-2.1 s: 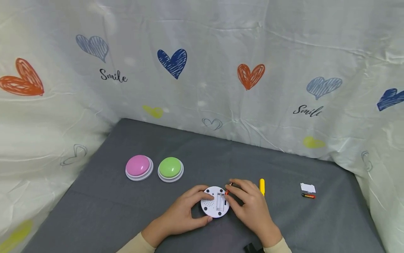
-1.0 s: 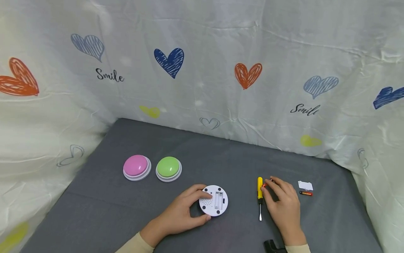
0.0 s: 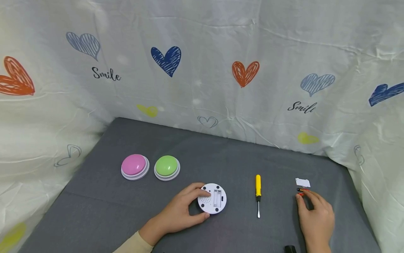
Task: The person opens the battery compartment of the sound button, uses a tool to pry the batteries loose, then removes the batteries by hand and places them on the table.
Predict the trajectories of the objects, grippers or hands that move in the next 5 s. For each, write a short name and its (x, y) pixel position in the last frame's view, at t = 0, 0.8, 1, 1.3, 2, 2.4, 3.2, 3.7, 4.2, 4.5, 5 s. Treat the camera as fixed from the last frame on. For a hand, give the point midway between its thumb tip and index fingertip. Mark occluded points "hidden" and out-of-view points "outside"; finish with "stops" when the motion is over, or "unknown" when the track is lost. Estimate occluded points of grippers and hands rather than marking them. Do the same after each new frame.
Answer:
white round sound button: (212, 198) (212, 198) (212, 198) (212, 198) (211, 198) (211, 198) (212, 191) (216, 171) (219, 156) (219, 150) (219, 148)
right hand: (285, 191) (285, 192) (286, 191) (273, 186) (209, 201) (203, 205) (202, 194) (206, 172) (209, 156) (210, 150) (210, 148)

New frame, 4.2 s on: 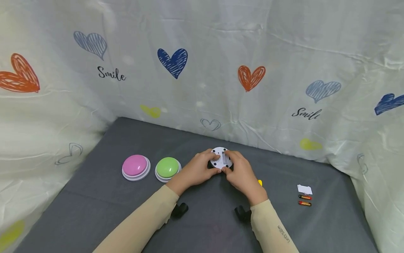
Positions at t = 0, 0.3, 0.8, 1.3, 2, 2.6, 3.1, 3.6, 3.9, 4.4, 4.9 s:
white round sound button: (221, 159) (222, 153) stops
green sound button with white base: (168, 169) (168, 169) (168, 169) (168, 169) (171, 176) (196, 189) (217, 203) (220, 204) (220, 202) stops
left hand: (209, 162) (210, 156) (209, 155) (182, 157) (161, 170) (184, 185) (205, 200) (208, 202) (207, 202) (207, 199) (207, 193)
right hand: (211, 158) (212, 153) (212, 151) (187, 157) (162, 171) (185, 186) (206, 200) (209, 201) (210, 198) (214, 191) (217, 188)

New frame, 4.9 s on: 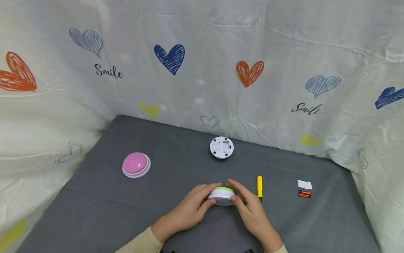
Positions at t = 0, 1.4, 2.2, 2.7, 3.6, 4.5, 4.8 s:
white battery cover: hidden (228, 197) (222, 204) (221, 205) hidden hidden hidden
right hand: (217, 185) (211, 192) (210, 198) (209, 201) stops

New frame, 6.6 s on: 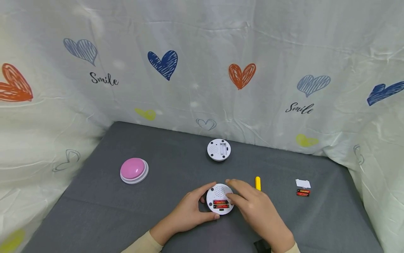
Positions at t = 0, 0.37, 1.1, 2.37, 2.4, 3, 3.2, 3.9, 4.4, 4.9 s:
white battery cover: (229, 197) (238, 188) (274, 180) stops
yellow-handled screwdriver: (258, 184) (258, 184) (258, 184) (257, 194) (257, 194) (257, 193) (258, 191) (251, 185) (242, 188) (249, 194)
right hand: (217, 196) (226, 188) (261, 179) (245, 182) (244, 182) (239, 185) (241, 182) (239, 176) (232, 184) (236, 188)

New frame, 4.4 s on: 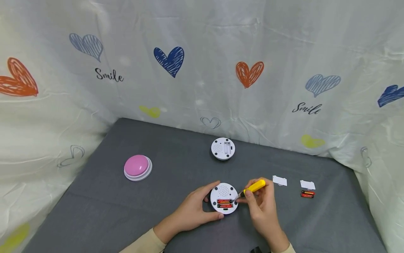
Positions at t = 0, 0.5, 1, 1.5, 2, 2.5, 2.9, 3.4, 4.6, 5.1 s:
yellow-handled screwdriver: (250, 190) (256, 195) (258, 194) (263, 194) (262, 196) (262, 195) (260, 197) (258, 199) (263, 197) (268, 199)
red and black battery: (225, 206) (225, 206) (225, 206) (225, 206) (227, 206) (230, 200) (231, 199) (229, 195) stops
right hand: (236, 184) (241, 188) (246, 184) (251, 183) (250, 184) (250, 185) (248, 187) (243, 190) (246, 187) (251, 187)

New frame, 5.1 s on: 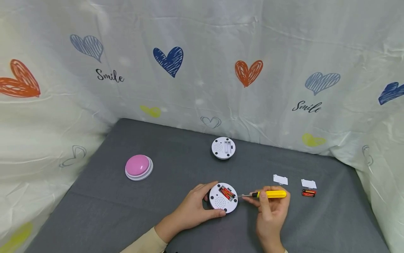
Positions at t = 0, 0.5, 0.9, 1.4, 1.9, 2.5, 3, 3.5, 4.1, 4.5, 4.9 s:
yellow-handled screwdriver: (265, 195) (270, 196) (264, 204) (254, 217) (255, 229) stops
red and black battery: (228, 192) (228, 192) (228, 192) (228, 192) (230, 193) (228, 195) (229, 196) (233, 199) (268, 185) (278, 188) (279, 188)
right hand: (251, 186) (261, 180) (247, 190) (237, 201) (236, 194) (217, 196) (215, 202) (217, 202) (251, 184) (261, 184) (261, 185)

